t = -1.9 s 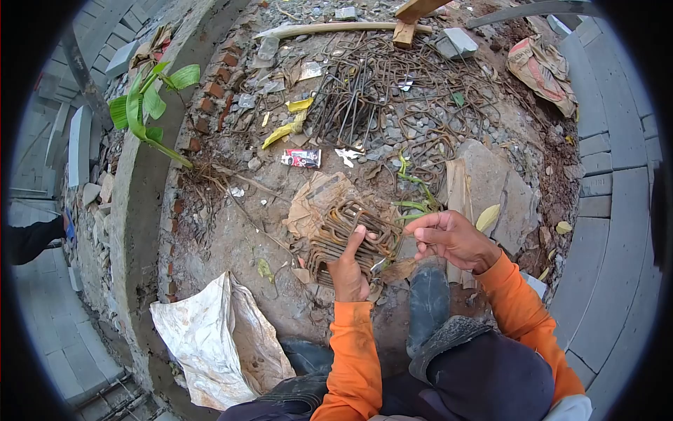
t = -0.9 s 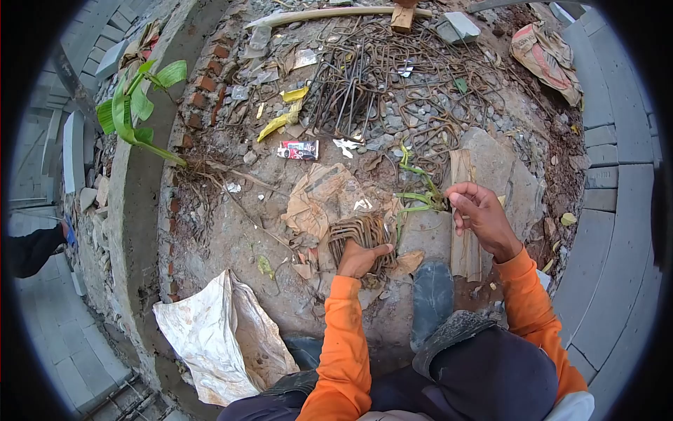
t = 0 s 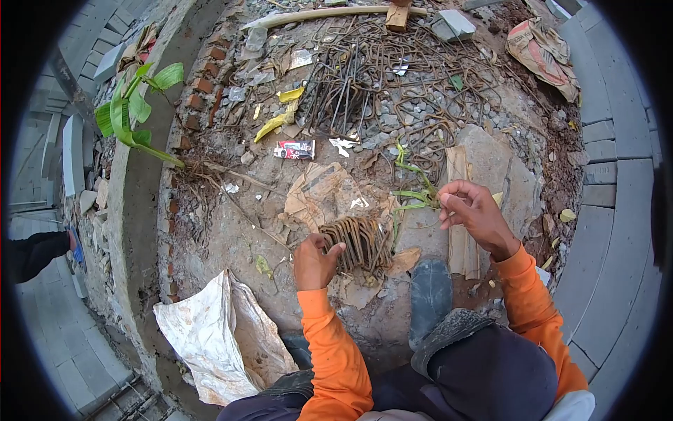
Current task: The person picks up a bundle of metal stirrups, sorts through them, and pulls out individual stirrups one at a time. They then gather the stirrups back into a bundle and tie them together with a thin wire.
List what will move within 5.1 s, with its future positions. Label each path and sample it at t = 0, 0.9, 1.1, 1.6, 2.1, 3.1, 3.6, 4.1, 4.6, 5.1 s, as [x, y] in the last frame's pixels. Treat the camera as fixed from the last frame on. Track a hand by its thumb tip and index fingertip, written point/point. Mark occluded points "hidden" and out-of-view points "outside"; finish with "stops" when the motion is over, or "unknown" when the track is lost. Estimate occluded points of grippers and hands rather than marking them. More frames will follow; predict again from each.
large bundle of rusty stirrups: [355, 243] [394, 249] stops
thin tie wire: [436, 199] [428, 200] [423, 195] [432, 194] [430, 190] [412, 204] [414, 202] [426, 193] [424, 196] [418, 203]
left hand: [346, 247]/[329, 244] [404, 202]/[403, 202] [377, 187]/[393, 193] [352, 176]/[368, 186] [404, 187]/[410, 192] [410, 171]/[408, 178] [391, 168]/[397, 174] [394, 183]/[398, 189] [389, 198]/[396, 202] [392, 207]/[400, 213]
right hand: [444, 198]/[438, 198] [441, 194]/[434, 195] [436, 196]/[431, 198] [451, 189]/[437, 192] [454, 188]/[440, 188] [422, 247]/[411, 233] [430, 222]/[433, 217] [456, 197]/[451, 198] [453, 198]/[451, 193] [448, 197]/[450, 196]

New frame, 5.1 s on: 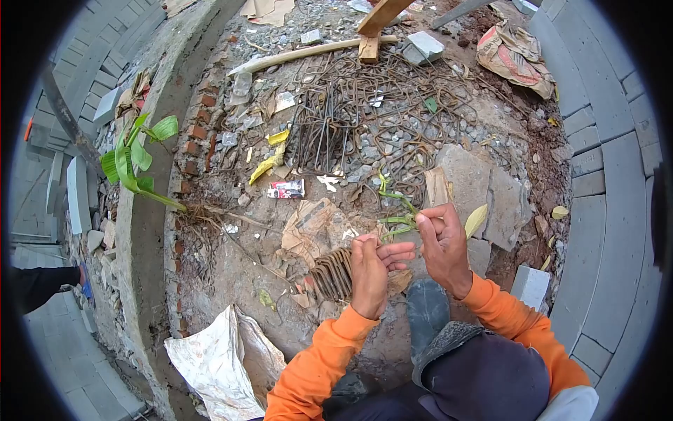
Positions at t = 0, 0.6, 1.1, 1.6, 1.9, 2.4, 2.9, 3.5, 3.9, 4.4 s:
thin tie wire: [394, 228] [382, 232] [377, 235] [380, 236] [384, 219] [358, 228] [369, 235] [372, 228] [380, 203] [426, 156]
left hand: [371, 235]/[380, 239] [368, 217]/[365, 214] [362, 226]/[357, 224] [363, 228]/[359, 233] [354, 216]/[353, 212] [308, 209]/[313, 213] [331, 210]/[333, 208] [333, 224]/[335, 221] [313, 224]/[322, 218] [303, 204]/[322, 193]
right hand: [421, 219]/[424, 218] [404, 242]/[392, 255] [404, 270]/[393, 267] [406, 247]/[404, 242] [416, 230]/[412, 244] [428, 256]/[420, 254] [412, 261]/[400, 268] [409, 233]/[401, 239] [426, 181]/[423, 182] [431, 149]/[431, 148]

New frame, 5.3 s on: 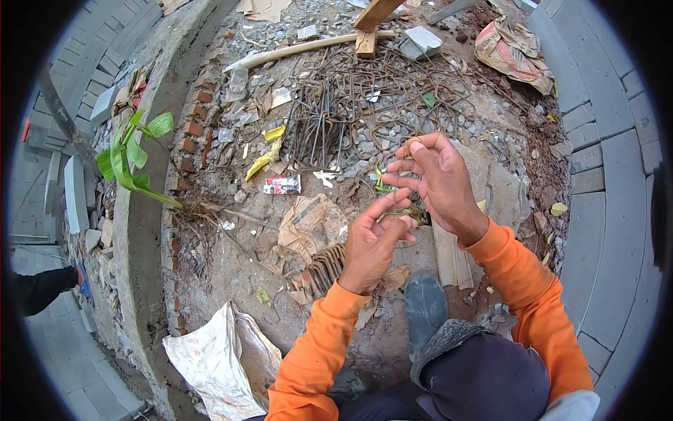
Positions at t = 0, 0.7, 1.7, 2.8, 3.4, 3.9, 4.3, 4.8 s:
thin tie wire: [409, 181] [383, 187] [379, 180] [435, 193] hidden hidden hidden hidden
left hand: [406, 215]/[407, 192] [370, 181]/[387, 171] [342, 195]/[359, 195] [458, 208]/[453, 190] [321, 272]/[308, 280] [317, 270]/[325, 270] [327, 274]/[333, 270] [329, 283]/[333, 277]
right hand: [415, 143]/[411, 146] [392, 194]/[381, 191] [426, 152]/[422, 155] [409, 161]/[393, 163] [427, 255]/[424, 256] [417, 261]/[421, 263] [387, 263]/[387, 262] [379, 262]/[382, 263]

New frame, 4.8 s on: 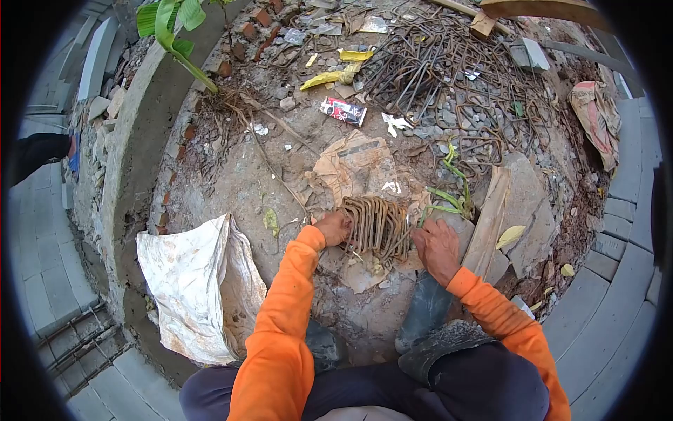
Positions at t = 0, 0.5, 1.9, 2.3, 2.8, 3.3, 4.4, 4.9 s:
short wooden plank: [486, 224] [486, 224] [523, 236] [548, 257] stops
small bunch of rusty stirrups: hidden hidden [496, 154] [492, 157] [485, 169] [521, 174] [508, 198] [507, 197]
left hand: [347, 234]/[354, 229] [357, 231]/[359, 228] [314, 233]/[316, 232] [321, 228]/[324, 226] [321, 227]/[326, 229] [322, 225]/[325, 223] stops
right hand: [417, 237]/[418, 239] [413, 240]/[418, 245] [513, 212]/[537, 190] [483, 174]/[488, 163] [496, 174]/[498, 160] [513, 200]/[518, 183] [519, 185]/[516, 185] [518, 181]/[510, 174]

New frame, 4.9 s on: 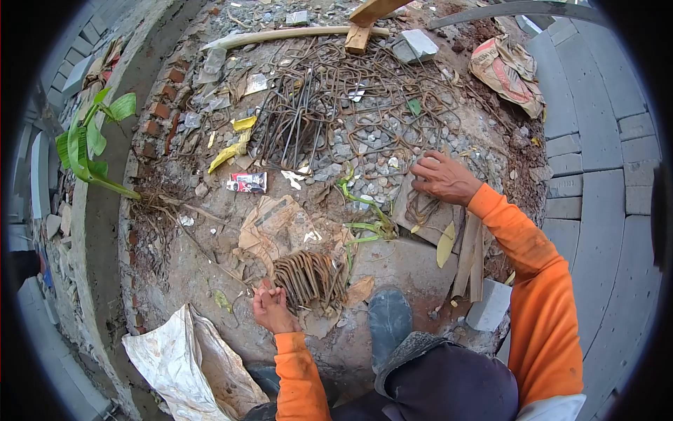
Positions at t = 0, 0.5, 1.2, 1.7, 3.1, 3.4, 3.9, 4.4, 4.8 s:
small bunch of rusty stirrups: [424, 202] [430, 197] [379, 162] [375, 150] [360, 140] [377, 170] [367, 133] [381, 132] [381, 132]
right hand: [426, 184]/[416, 181] [444, 189]/[442, 180] [389, 156]/[380, 145] [384, 149]/[381, 139] [359, 142]/[368, 147] [367, 167]/[380, 170] [377, 125]/[370, 118] [386, 134]/[391, 122] [385, 131]/[389, 129]

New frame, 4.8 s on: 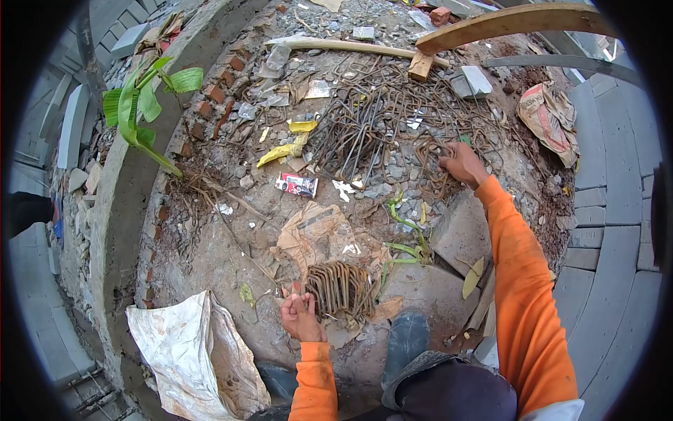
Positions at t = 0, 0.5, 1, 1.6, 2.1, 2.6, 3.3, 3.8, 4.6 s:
small bunch of rusty stirrups: [433, 161] [405, 208] [399, 247] [323, 265] [330, 252] [323, 276] [324, 261] [284, 256] [299, 302]
left hand: [294, 296]/[295, 296] [298, 290]/[299, 291] [300, 289]/[296, 285] [335, 294]/[337, 291] [321, 287]/[329, 287] [309, 284]/[319, 282] [307, 281]/[305, 271] [311, 298]/[299, 289] [318, 308]/[306, 298]
right hand: [440, 162]/[442, 160] [420, 221]/[418, 199] [394, 242]/[393, 232] [319, 283]/[315, 272] [333, 261]/[327, 254] [327, 296]/[329, 280] [323, 273]/[323, 268] [300, 270]/[290, 257] [312, 315]/[305, 312]

